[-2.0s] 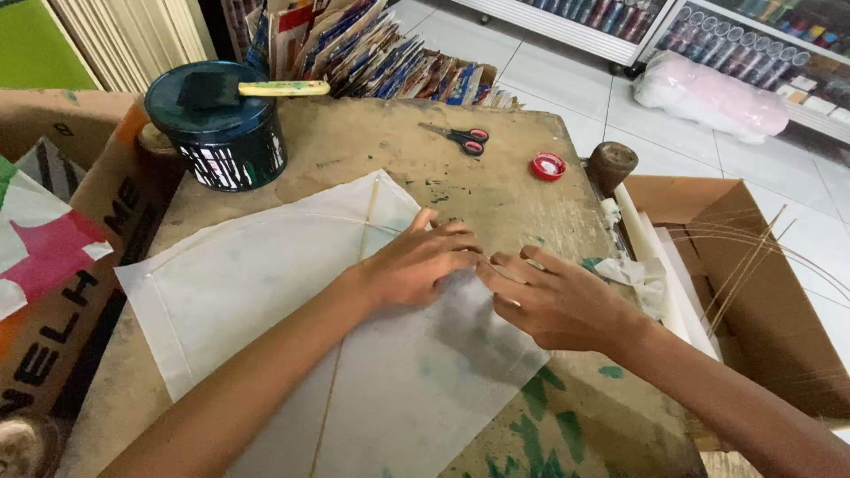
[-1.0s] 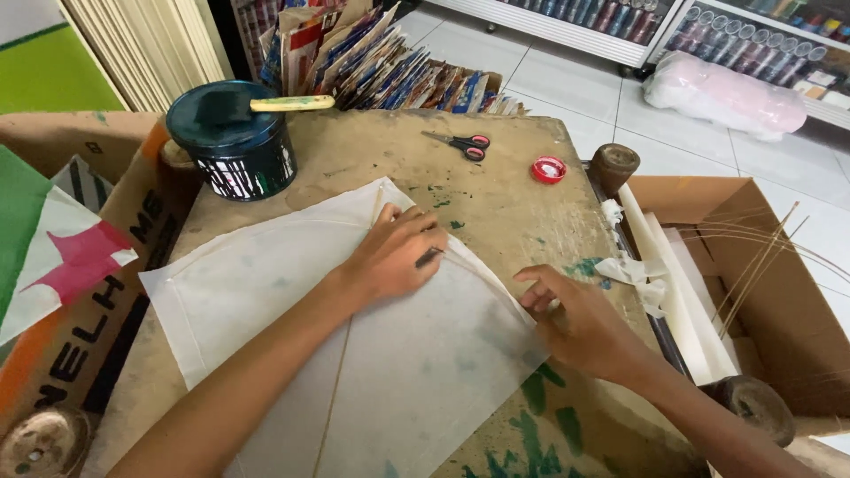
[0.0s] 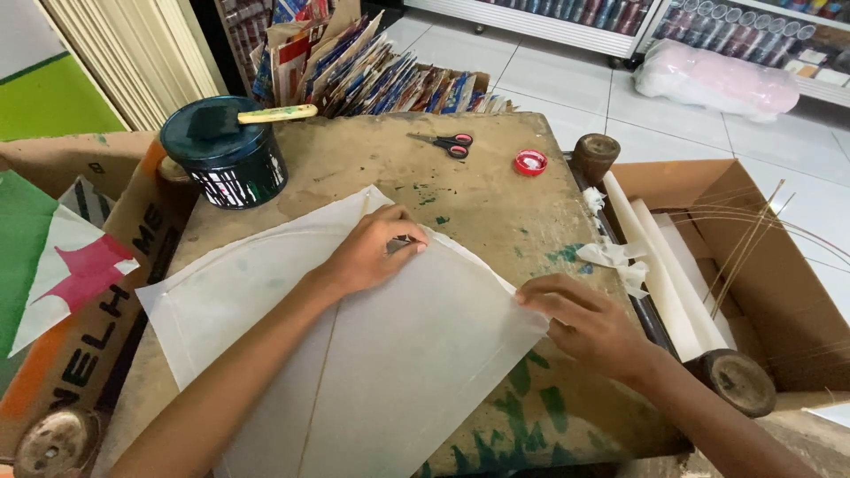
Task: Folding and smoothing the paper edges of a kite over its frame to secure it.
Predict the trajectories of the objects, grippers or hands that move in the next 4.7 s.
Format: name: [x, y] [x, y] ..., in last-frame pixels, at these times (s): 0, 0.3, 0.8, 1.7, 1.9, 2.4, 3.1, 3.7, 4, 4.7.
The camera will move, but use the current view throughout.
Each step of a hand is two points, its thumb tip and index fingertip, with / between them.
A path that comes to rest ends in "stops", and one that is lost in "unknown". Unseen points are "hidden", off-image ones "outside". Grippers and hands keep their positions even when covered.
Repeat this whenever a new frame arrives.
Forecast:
white paper kite with bamboo frame: [332, 340] [332, 340] [346, 344] [324, 320] [262, 398] [307, 258] [364, 84] [452, 155] [420, 154] [414, 189]
left hand: [422, 246]/[424, 249] [410, 244]/[420, 249] [367, 256]/[414, 246] [610, 192]/[507, 142] [544, 302]/[515, 229] [533, 239]/[546, 184] [592, 192]/[641, 204] [427, 291]/[504, 258] [402, 341]/[458, 297] [379, 353]/[404, 330]
right hand: [542, 315]/[515, 309] [538, 305]/[521, 303] [564, 244]/[548, 233] [551, 191]/[565, 168] [553, 187]/[564, 167] [557, 203]/[578, 191] [561, 270]/[573, 249] [531, 302]/[554, 230] [533, 308]/[541, 251] [548, 329]/[535, 290]

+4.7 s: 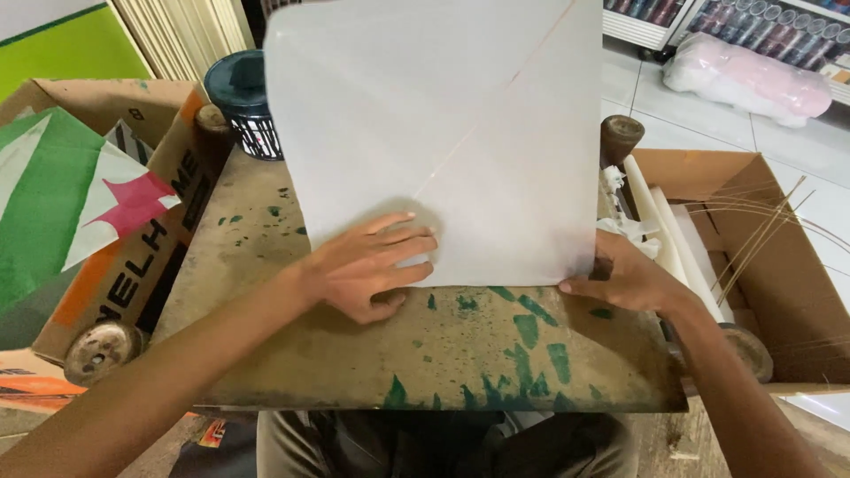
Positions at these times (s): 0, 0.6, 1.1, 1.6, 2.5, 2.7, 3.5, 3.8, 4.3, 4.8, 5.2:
white paper kite with bamboo frame: [445, 143] [450, 192] [440, 193] [439, 192] stops
left hand: [400, 295]/[425, 275] [406, 304]/[423, 289] [392, 292]/[398, 285] [364, 286]/[363, 288] [354, 285]/[357, 290] [359, 292]/[353, 298] [329, 268]/[327, 279] [329, 259]/[329, 276] [329, 274]/[340, 272] [323, 275]/[331, 280] [326, 282]/[331, 289]
right hand: [560, 286]/[550, 251] [567, 294]/[604, 180] [456, 292]/[449, 270] [462, 278]/[443, 270] [446, 273]/[445, 276] [437, 277]/[436, 280] [448, 250]/[444, 262] [455, 246]/[450, 260] [457, 251]/[449, 263] [449, 266]/[445, 271] [449, 278]/[447, 280]

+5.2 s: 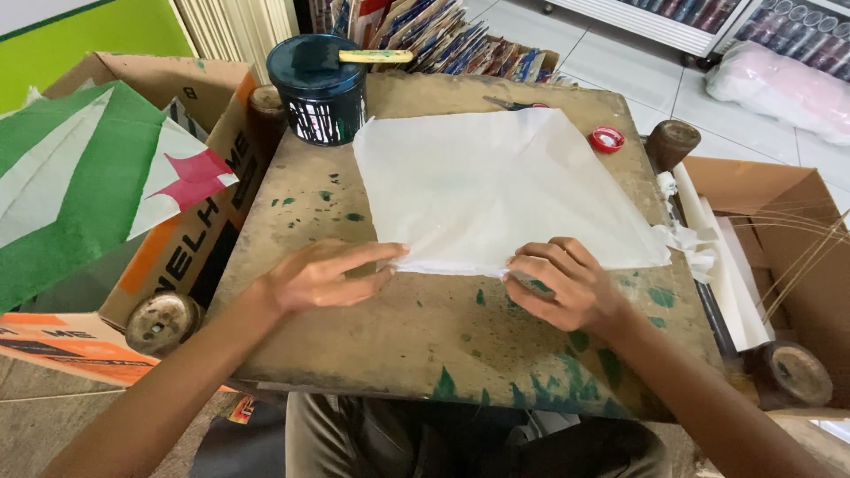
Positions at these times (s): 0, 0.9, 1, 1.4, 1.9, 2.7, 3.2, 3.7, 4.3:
white paper kite with bamboo frame: [494, 190] [488, 193] [488, 193] [487, 194] [487, 193] [480, 196] [480, 199] [481, 203] [483, 206]
left hand: [380, 271]/[383, 278] [385, 268]/[392, 267] [386, 267]/[393, 268] [380, 272]/[383, 269] [372, 269]/[376, 275] [365, 273]/[365, 282] [360, 277]/[363, 288] [355, 279]/[354, 292] [449, 291]/[441, 291]
right hand: [503, 276]/[504, 278] [503, 307]/[505, 304] [488, 288]/[491, 281] [471, 271]/[470, 258] [488, 264]/[489, 265] [515, 282]/[521, 274] [536, 295]/[538, 288] [553, 293]/[547, 298] [554, 294]/[554, 299]

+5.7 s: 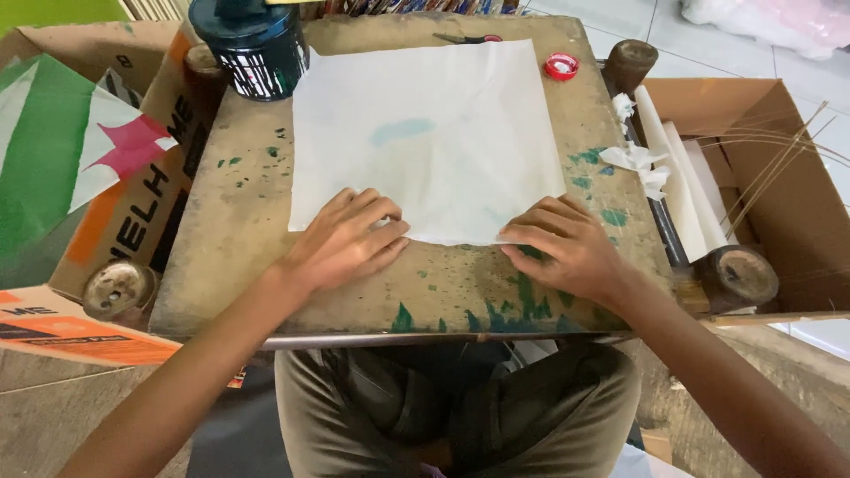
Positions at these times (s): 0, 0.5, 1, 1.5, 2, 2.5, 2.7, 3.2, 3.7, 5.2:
left hand: [403, 236]/[398, 236] [403, 225]/[397, 230] [388, 239]/[400, 224] [319, 231]/[344, 224] [313, 217]/[324, 223] [320, 227]/[321, 236] [318, 230]/[320, 242] [308, 236]/[314, 249] [303, 232]/[309, 246] [295, 227]/[303, 242]
right hand: [502, 242]/[497, 238] [511, 219]/[503, 234] [506, 227]/[501, 235] [502, 234]/[494, 228] [514, 222]/[505, 232] [513, 229]/[503, 243] [516, 232]/[497, 247] [492, 239]/[478, 229] [474, 229]/[456, 230] [464, 223]/[434, 228]

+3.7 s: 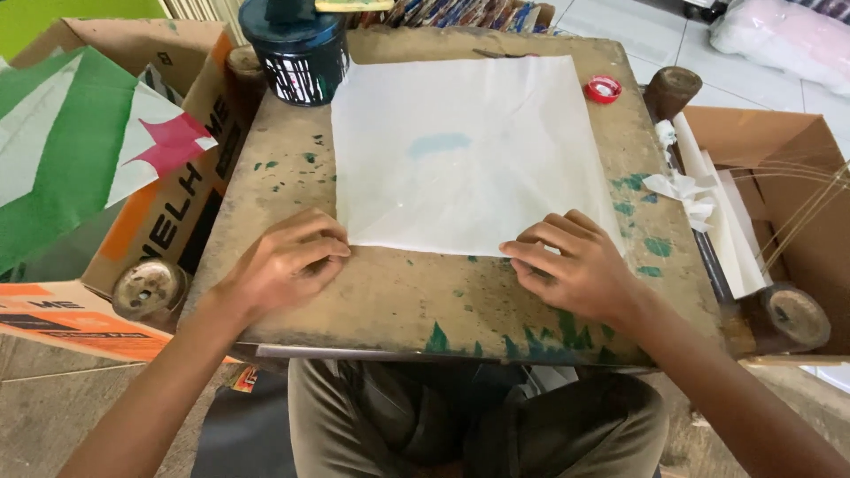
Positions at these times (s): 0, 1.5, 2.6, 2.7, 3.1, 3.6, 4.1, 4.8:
left hand: [342, 244]/[347, 258] [335, 239]/[342, 254] [336, 250]/[345, 261] [333, 252]/[339, 265] [328, 269]/[335, 283] [334, 293]/[354, 284] [406, 324]/[443, 274] [402, 333]/[441, 286]
right hand: [516, 251]/[499, 252] [506, 244]/[477, 249] [496, 288]/[474, 277] [494, 282]/[475, 263] [500, 293]/[481, 278] [502, 304]/[481, 290] [505, 305]/[483, 291] [496, 322]/[469, 294]

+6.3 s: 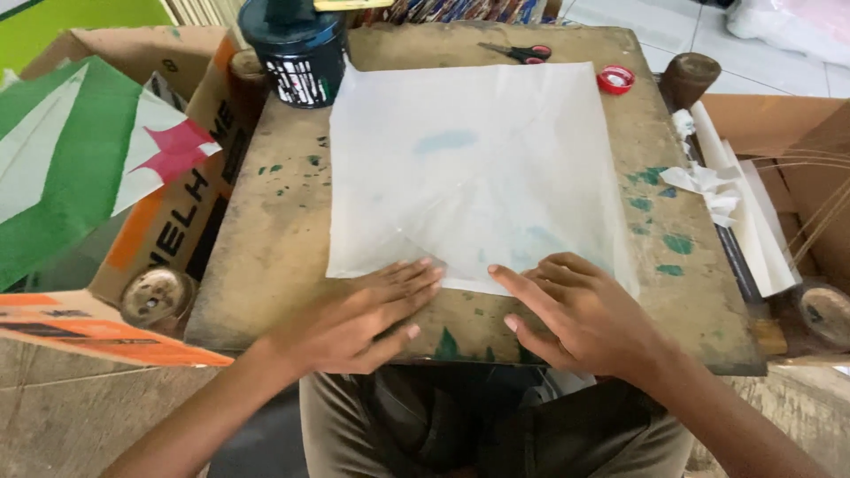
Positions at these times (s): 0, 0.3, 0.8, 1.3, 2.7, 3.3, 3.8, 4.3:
white paper kite with bamboo frame: [474, 174] [470, 163] [471, 163] [471, 163] [482, 171] [480, 172] [479, 176] [462, 190]
left hand: [416, 332]/[440, 280] [355, 325]/[383, 290] [310, 315]/[337, 284] [333, 287]/[346, 263] [463, 308]/[445, 304] [490, 300]/[473, 289] [534, 206]/[516, 205] [512, 171]/[506, 148]
right hand: [510, 319]/[489, 272] [484, 290]/[451, 260] [479, 271]/[446, 254] [463, 278]/[439, 282] [606, 325]/[583, 270] [625, 311]/[609, 253] [601, 168]/[622, 132] [574, 82]/[582, 75]

